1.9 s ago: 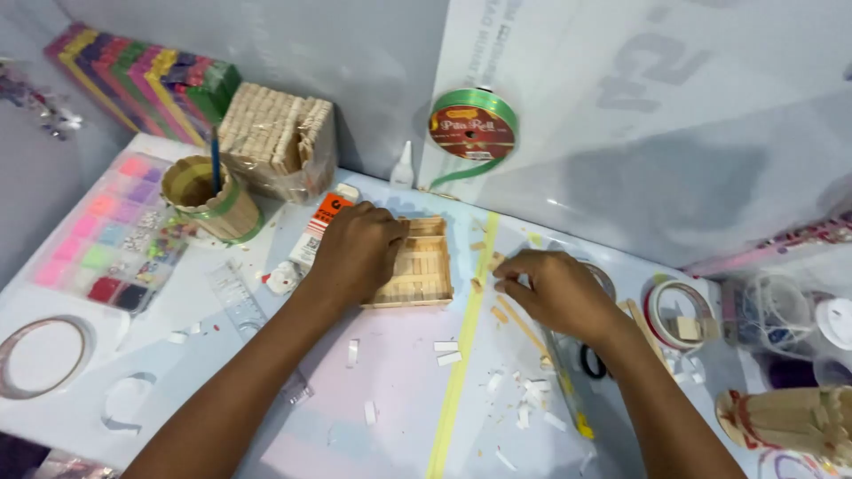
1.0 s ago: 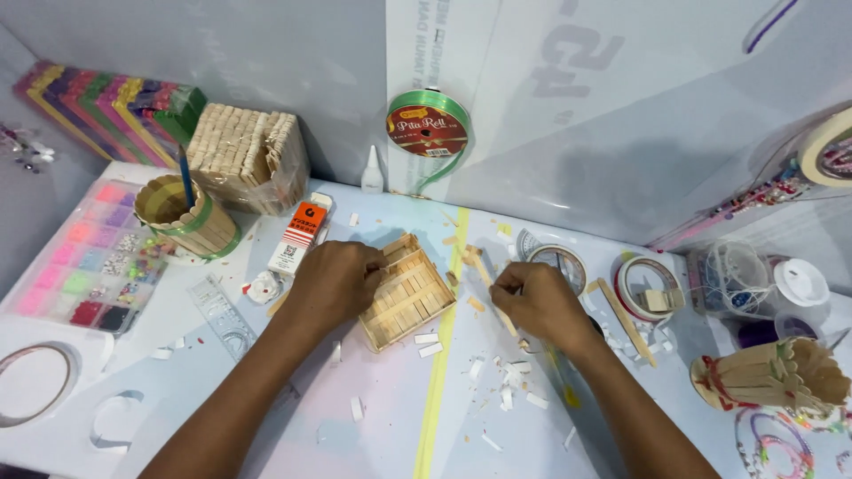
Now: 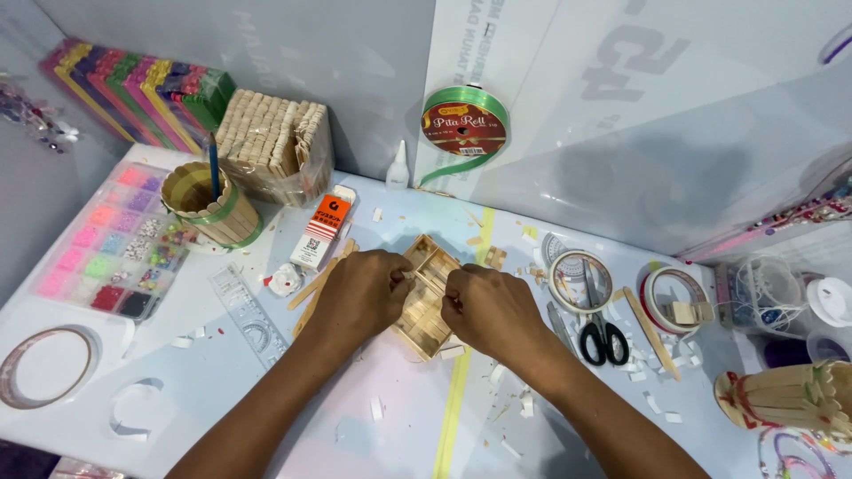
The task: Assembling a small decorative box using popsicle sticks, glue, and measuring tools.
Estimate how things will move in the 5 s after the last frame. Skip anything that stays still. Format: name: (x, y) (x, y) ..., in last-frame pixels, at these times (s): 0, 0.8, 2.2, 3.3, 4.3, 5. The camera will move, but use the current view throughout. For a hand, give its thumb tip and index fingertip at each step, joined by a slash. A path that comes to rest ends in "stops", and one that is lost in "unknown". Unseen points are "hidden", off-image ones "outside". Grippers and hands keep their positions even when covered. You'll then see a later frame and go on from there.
thin wooden popsicle stick: (430, 283) (430, 285) (437, 256) (435, 339) (383, 347) (375, 376)
left hand: (398, 286)/(405, 269) (398, 285)/(405, 268) (439, 255)/(434, 239) (368, 235)/(378, 244) (290, 161)/(278, 186) (236, 101)/(248, 113)
right hand: (456, 301)/(456, 304) (459, 305)/(457, 305) (456, 289)/(449, 289) (462, 344)/(462, 348) (414, 382)/(412, 368) (401, 370)/(402, 363)

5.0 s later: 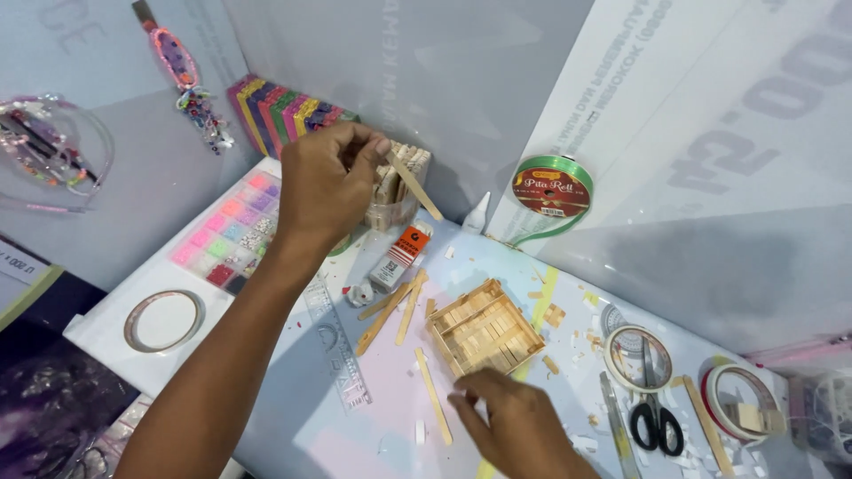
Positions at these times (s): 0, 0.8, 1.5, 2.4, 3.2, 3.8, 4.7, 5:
wooden popsicle stick: (414, 186) (482, 264) (421, 365) (421, 382) stops
pair of wooden popsicle sticks: hidden hidden hidden hidden (482, 258) (488, 276) (470, 290) (391, 349)
wooden popsicle stick: hidden hidden hidden hidden (486, 263) (503, 274) (500, 284) (512, 291)
left hand: (382, 141)/(388, 151) (458, 226)/(465, 228) (390, 181)/(400, 180) (375, 174)/(393, 172) (469, 232)/(470, 224) (487, 261)/(487, 243) (471, 273)/(474, 256) (395, 332)/(400, 325)
right hand: (453, 399)/(455, 393) (504, 295)/(497, 306) (443, 389)/(443, 393) (447, 384)/(450, 381) (488, 288)/(496, 275) (499, 296)/(494, 293) (499, 305)/(492, 306) (504, 312)/(503, 311)

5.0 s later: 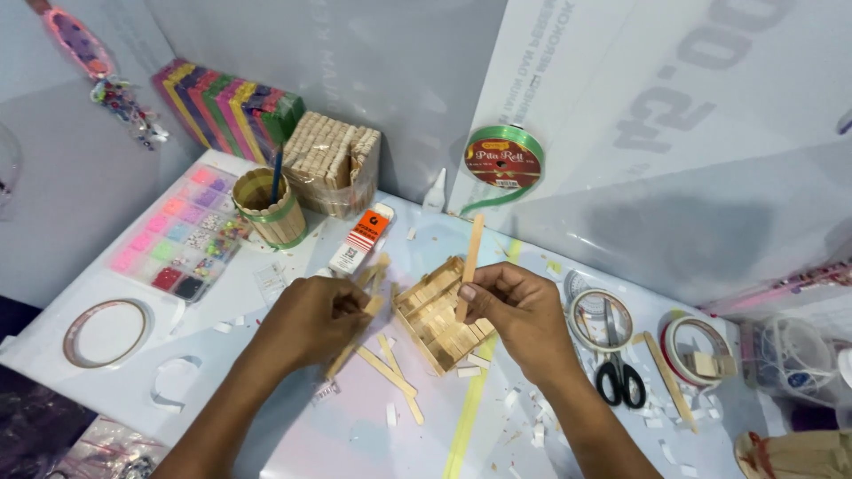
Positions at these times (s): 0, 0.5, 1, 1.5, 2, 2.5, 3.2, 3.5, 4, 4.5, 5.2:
wooden popsicle stick: (470, 267) (468, 315) (484, 300) (489, 308) (494, 315) (507, 331) (510, 340) stops
black-handled scissors: (614, 355) (614, 355) (612, 353) (628, 358) (660, 355) (588, 397) (552, 382) (551, 382) (549, 380) (552, 381) (562, 376)
left hand: (357, 321)/(362, 313) (479, 290)/(490, 294) (483, 301)/(493, 296) (491, 308)/(501, 302) (501, 315)/(506, 309) (514, 335)/(523, 327) (519, 340)/(525, 341) (519, 343)/(523, 343) stops
right hand: (463, 290)/(462, 289) (456, 336)/(458, 332) (618, 389)/(630, 370) (632, 397)/(645, 375) (664, 388)/(675, 361) (576, 425)/(562, 381) (546, 419)/(533, 369) (545, 420)/(533, 367) (545, 420)/(537, 364) (547, 421)/(539, 365) (555, 412)/(545, 370)

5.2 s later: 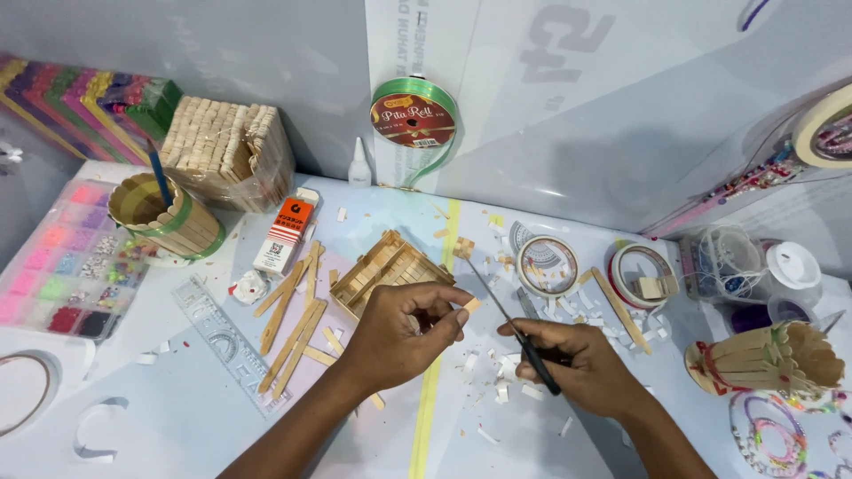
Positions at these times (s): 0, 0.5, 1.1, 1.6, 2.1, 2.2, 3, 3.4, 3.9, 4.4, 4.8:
small popsicle-stick box: (390, 275) (390, 275) (390, 275) (390, 275) (390, 275) (390, 275) (394, 290) (407, 290) stops
wooden popsicle stick: (459, 313) (436, 308) (422, 261) (405, 285) (404, 284) (404, 284) (409, 290) (426, 292) (429, 291) (427, 291) (437, 281)
black-handled scissors: (516, 331) (505, 319) (501, 317) stops
left hand: (465, 316)/(472, 309) (440, 280)/(441, 273) (411, 252)/(402, 228) (367, 279)/(376, 250) (368, 277)/(373, 253) (367, 278)/(373, 254) (368, 277)/(380, 263) (375, 286)/(378, 299) (384, 293)/(388, 277) (373, 288)/(388, 272) (365, 270)/(364, 240)
right hand: (515, 368)/(501, 328) (513, 351)/(529, 345) (443, 280)/(434, 280) (420, 296)/(421, 299) (419, 300)/(422, 303) (419, 300)/(422, 304) (434, 302)/(433, 293) (464, 312)/(459, 304) (474, 305)/(466, 301) (468, 301)/(461, 297) (473, 296)/(465, 289)

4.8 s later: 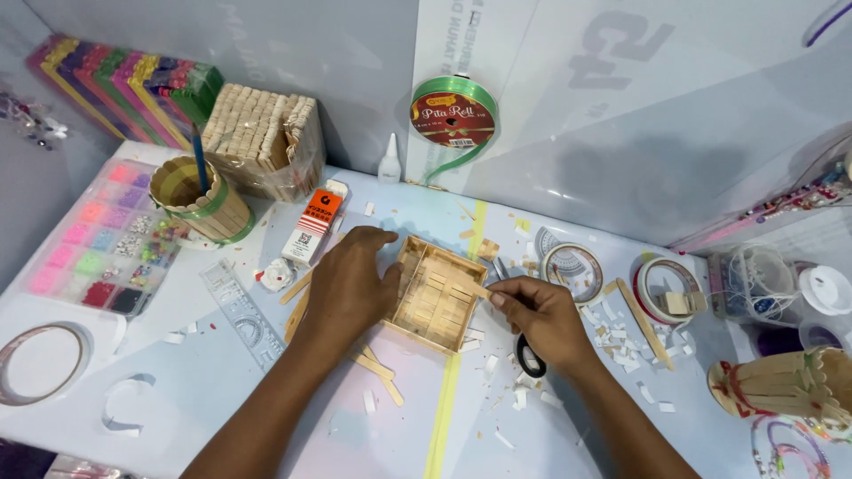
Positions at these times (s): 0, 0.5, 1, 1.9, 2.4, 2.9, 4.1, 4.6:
left hand: (391, 267)/(391, 237) (393, 278)/(387, 242) (402, 270)/(415, 270) (405, 274)/(412, 269) (405, 273)/(414, 269) (405, 272)/(414, 267) (401, 271)/(410, 266) (411, 272)/(417, 267)
right hand: (496, 299)/(488, 293) (497, 289)/(489, 285) (493, 284)/(483, 281) (489, 284)/(481, 281) stops

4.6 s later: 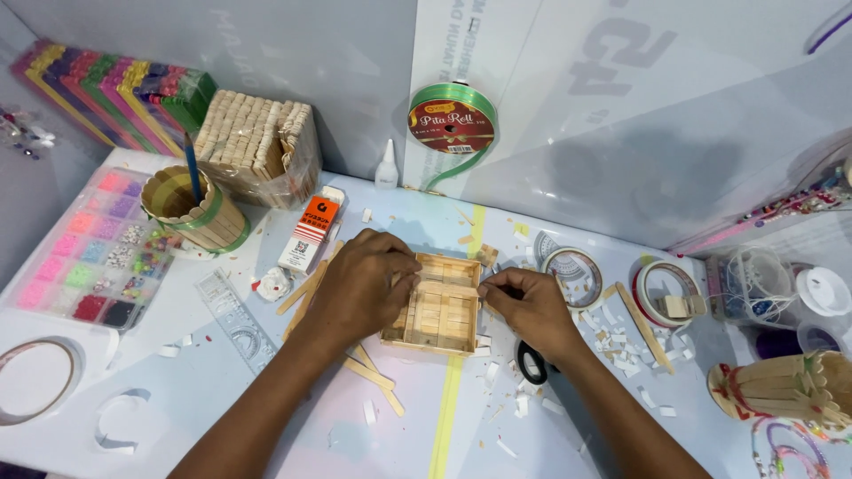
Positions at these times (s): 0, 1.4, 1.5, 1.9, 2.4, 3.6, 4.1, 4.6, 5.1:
wooden popsicle stick: (451, 290) (473, 291) (475, 292) (476, 293) (475, 292) (461, 288) stops
blue pencil: (193, 170) (193, 170) (193, 170) (193, 170) (193, 170) (191, 152) (163, 156) (277, 156) (493, 249)
left hand: (411, 280)/(416, 275) (466, 298)/(470, 288) (466, 297)/(469, 289) (467, 296)/(470, 288) (466, 297)/(472, 286) (214, 146)/(151, 94) (141, 109)/(136, 99) (256, 125)/(238, 113) (479, 238)/(469, 221)
right hand: (485, 287)/(479, 287) (530, 278)/(522, 276) (535, 281)/(529, 276) (528, 293)/(525, 284) (527, 295)/(526, 288) (526, 295)/(525, 290) (523, 294)/(522, 290) (524, 294)/(519, 289) (556, 277)/(552, 259)

